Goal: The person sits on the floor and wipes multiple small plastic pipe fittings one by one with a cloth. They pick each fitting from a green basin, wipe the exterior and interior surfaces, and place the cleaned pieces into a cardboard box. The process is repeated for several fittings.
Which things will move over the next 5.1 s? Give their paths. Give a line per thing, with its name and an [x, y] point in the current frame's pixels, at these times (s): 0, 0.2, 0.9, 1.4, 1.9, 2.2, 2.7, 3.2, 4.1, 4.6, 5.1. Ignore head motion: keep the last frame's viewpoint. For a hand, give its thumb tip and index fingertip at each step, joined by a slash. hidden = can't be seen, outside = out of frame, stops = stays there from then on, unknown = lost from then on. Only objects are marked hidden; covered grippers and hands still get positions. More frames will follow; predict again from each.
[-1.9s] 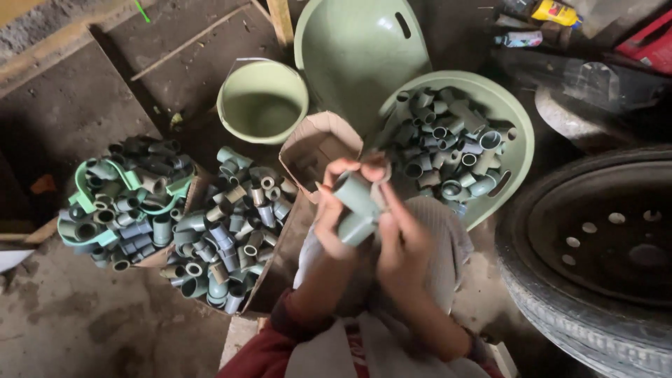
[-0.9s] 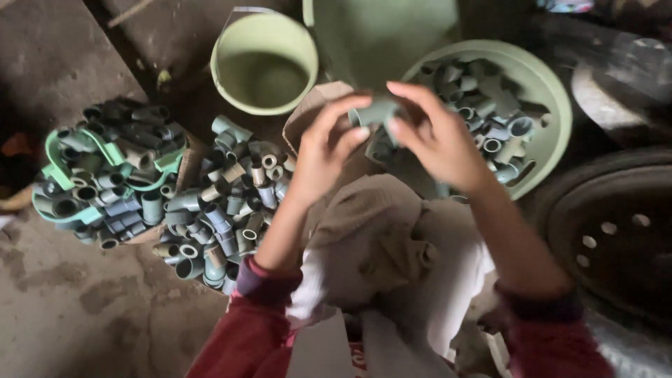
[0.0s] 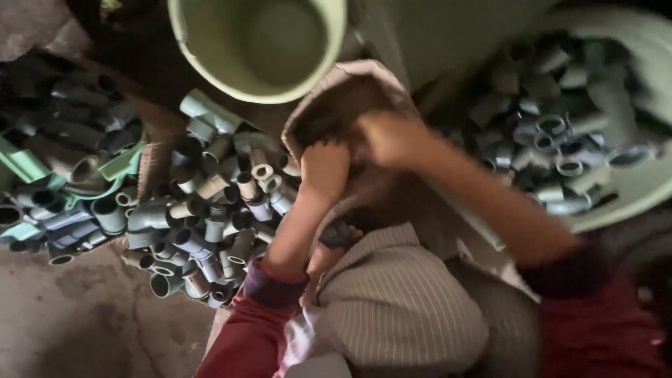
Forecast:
large grey-blue pipe elbow fitting: hidden hidden [468, 172] outside outside outside outside outside outside outside outside
left hand: [340, 164]/[341, 165] [427, 180]/[423, 174] [458, 196]/[443, 174] outside outside outside outside outside outside outside outside
right hand: [355, 151]/[357, 131] [475, 109]/[476, 107] [524, 184]/[533, 182] outside outside outside outside outside outside outside outside

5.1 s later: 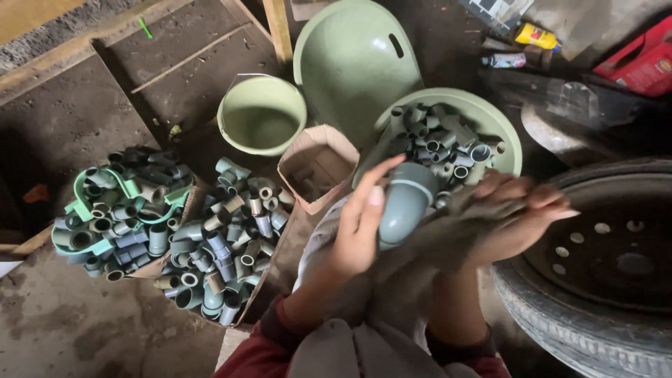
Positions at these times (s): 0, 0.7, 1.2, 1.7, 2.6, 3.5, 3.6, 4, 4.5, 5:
large grey-blue pipe elbow fitting: [404, 203] [397, 181] [382, 188] [372, 188] [366, 177] [408, 174] [406, 186] [403, 201] [393, 220] [420, 229]
beige wiping cloth: [452, 231] [421, 202] [382, 246] [389, 150] [366, 228] [384, 218] [362, 200] [375, 190] [372, 235] [430, 197]
left hand: [376, 191]/[397, 159] [346, 182]/[387, 159] [336, 188]/[361, 174] [358, 199]/[353, 155] [358, 224]/[348, 151] [391, 217]/[379, 173] [374, 202]/[348, 163] [372, 195]/[364, 144] [395, 174]/[430, 155] [416, 196]/[451, 168]
right hand: [558, 206]/[529, 198] [424, 231]/[399, 217] [410, 251]/[382, 248] [405, 179]/[395, 162] [402, 244]/[427, 205] [414, 202]/[436, 167] [414, 214]/[438, 174] [383, 232]/[419, 185] [393, 255]/[415, 199] [433, 203]/[410, 190]

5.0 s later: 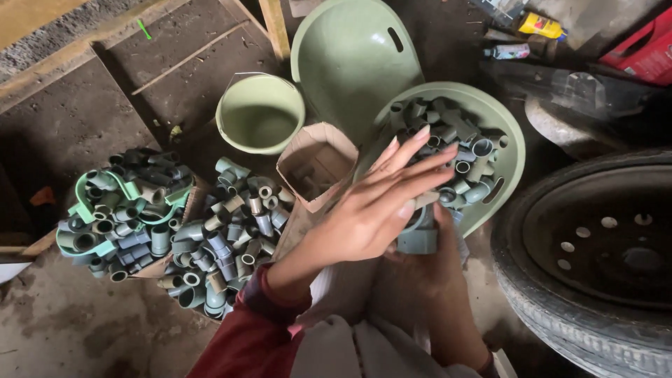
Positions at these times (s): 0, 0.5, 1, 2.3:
large grey-blue pipe elbow fitting: [418, 230] [423, 207] [407, 221] [399, 204]
beige wiping cloth: [422, 200] [394, 190] [373, 202] [350, 198]
left hand: [410, 198]/[443, 170] [414, 228]/[411, 202] [368, 198]/[389, 215] [357, 201]/[349, 190]
right hand: [431, 204]/[408, 191] [461, 187]/[425, 186] [413, 266]/[430, 200] [384, 229]/[411, 173]

